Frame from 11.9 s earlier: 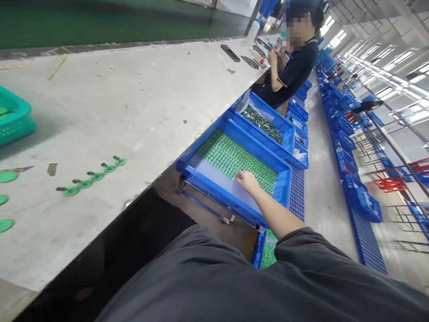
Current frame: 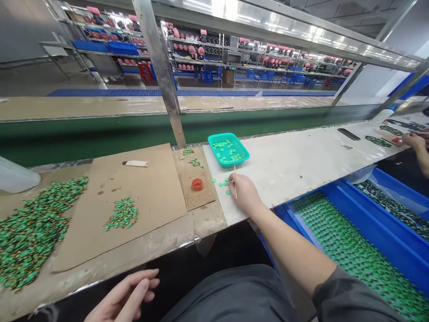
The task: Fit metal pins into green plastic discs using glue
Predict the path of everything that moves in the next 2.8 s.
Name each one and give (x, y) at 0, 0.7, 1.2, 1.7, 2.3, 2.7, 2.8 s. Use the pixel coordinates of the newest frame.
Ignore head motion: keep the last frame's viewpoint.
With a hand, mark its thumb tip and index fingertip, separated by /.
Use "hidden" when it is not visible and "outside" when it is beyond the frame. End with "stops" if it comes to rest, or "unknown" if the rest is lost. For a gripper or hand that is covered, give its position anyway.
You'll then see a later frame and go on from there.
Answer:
thin wooden stick: (235, 184) (229, 191) (246, 180) (243, 178) (235, 178) (243, 177) (245, 178)
right hand: (229, 184)/(227, 184) (223, 184)/(221, 188) (239, 176)/(236, 175) (238, 175)/(236, 177) (230, 179)/(228, 182) (239, 178)/(239, 183) (242, 181)/(242, 186)

